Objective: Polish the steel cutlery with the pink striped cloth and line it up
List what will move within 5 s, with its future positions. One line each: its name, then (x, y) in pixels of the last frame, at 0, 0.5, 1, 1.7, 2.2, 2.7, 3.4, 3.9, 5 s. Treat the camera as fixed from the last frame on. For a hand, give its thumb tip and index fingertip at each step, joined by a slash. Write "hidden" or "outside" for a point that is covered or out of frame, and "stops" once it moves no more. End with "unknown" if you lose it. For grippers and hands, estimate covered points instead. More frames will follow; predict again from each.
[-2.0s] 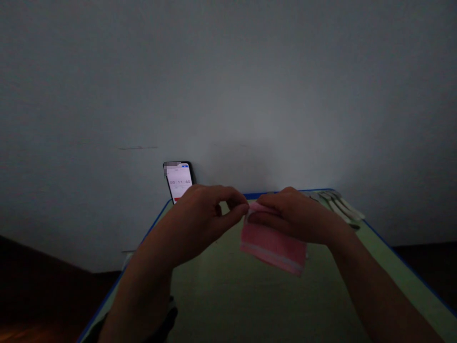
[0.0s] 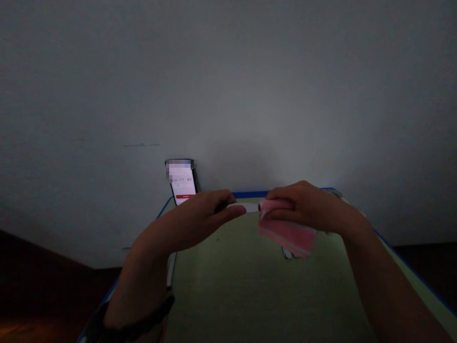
pink striped cloth: (287, 232) (286, 223) (313, 232) (296, 231) (295, 236) (284, 237) (286, 236) (285, 231) (307, 233)
steel table knife: (256, 207) (260, 204) (250, 193) (247, 193) (242, 202) (243, 205) (246, 205) (242, 201) (261, 196)
left hand: (245, 211)/(233, 221) (248, 205)/(243, 210) (225, 184)/(232, 186) (219, 172)/(214, 192) (177, 168)/(182, 196) (185, 169)/(178, 195) (192, 172)/(187, 199) (181, 170)/(174, 195) (245, 190)/(243, 185)
right hand: (267, 218)/(264, 211) (270, 212)/(271, 213) (285, 203)/(290, 219) (274, 209)/(280, 221) (272, 213)/(285, 225) (263, 218)/(276, 223) (266, 215)/(281, 222) (266, 213)/(277, 219) (280, 206)/(286, 220)

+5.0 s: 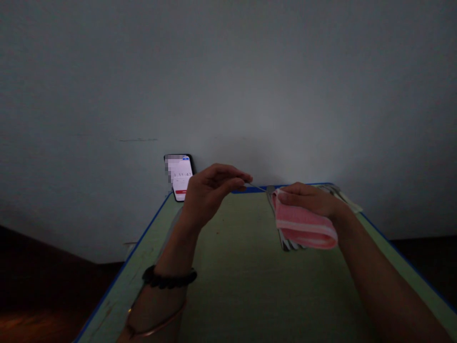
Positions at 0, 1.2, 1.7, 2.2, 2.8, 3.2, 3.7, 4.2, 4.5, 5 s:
pink striped cloth: (304, 224) (303, 227) (296, 229) (286, 228) (287, 228) (281, 229) (295, 220) (274, 224) (283, 220) (271, 246)
steel table knife: (259, 188) (266, 193) (268, 198) (261, 196) (264, 195) (259, 195) (253, 185) (224, 188) (209, 182) (232, 198)
left hand: (243, 181)/(241, 177) (252, 194)/(254, 190) (267, 204)/(268, 203) (259, 200)/(259, 198) (264, 202)/(264, 201) (257, 203)/(256, 200) (204, 168)/(202, 167) (194, 171)/(190, 184) (148, 158)/(166, 186) (164, 154)/(207, 201)
right hand: (278, 198)/(284, 212) (277, 201)/(283, 217) (272, 204)/(282, 217) (266, 201)/(276, 215) (267, 199)/(282, 215) (263, 203)/(281, 218) (280, 198)/(284, 213) (259, 203)/(266, 211) (271, 195)/(277, 206) (254, 208)/(253, 223)

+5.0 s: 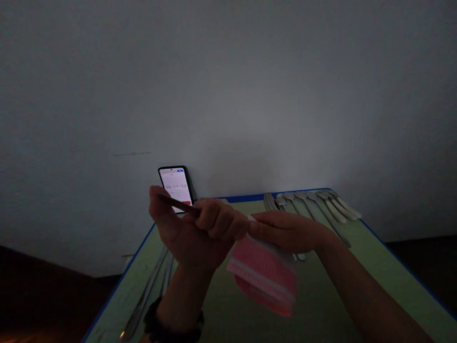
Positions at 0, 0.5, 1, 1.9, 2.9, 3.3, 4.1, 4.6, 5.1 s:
pink striped cloth: (264, 270) (274, 250) (264, 253) (273, 244) (256, 252) (255, 243) (228, 253) (240, 260) (238, 257)
steel table knife: (223, 220) (207, 208) (217, 213) (195, 208) (236, 218) (209, 211) (211, 191) (150, 179) (258, 239)
left hand: (148, 183)/(196, 226) (121, 193)/(167, 213) (183, 183)/(178, 213) (152, 185)/(144, 208) (207, 191)/(204, 215) (177, 189)/(170, 211) (204, 182)/(205, 177) (147, 174)/(144, 167) (260, 208)/(262, 206)
right hand: (246, 229)/(246, 242) (257, 221)/(264, 233) (247, 226)/(257, 236) (256, 219)/(264, 232) (241, 226)/(248, 233) (241, 224)/(246, 232) (229, 223)/(230, 236) (230, 238)/(231, 241) (285, 247)/(276, 232)

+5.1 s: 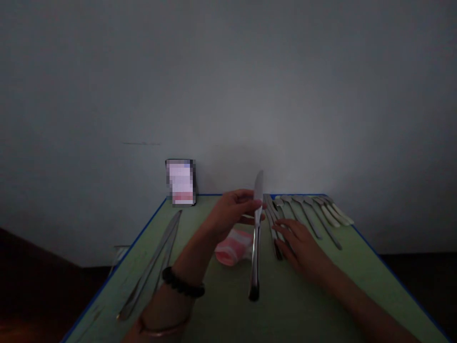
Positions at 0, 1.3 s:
left hand: (262, 203)/(263, 201) (264, 227)/(264, 210)
right hand: (281, 244)/(273, 229) (283, 262)/(275, 236)

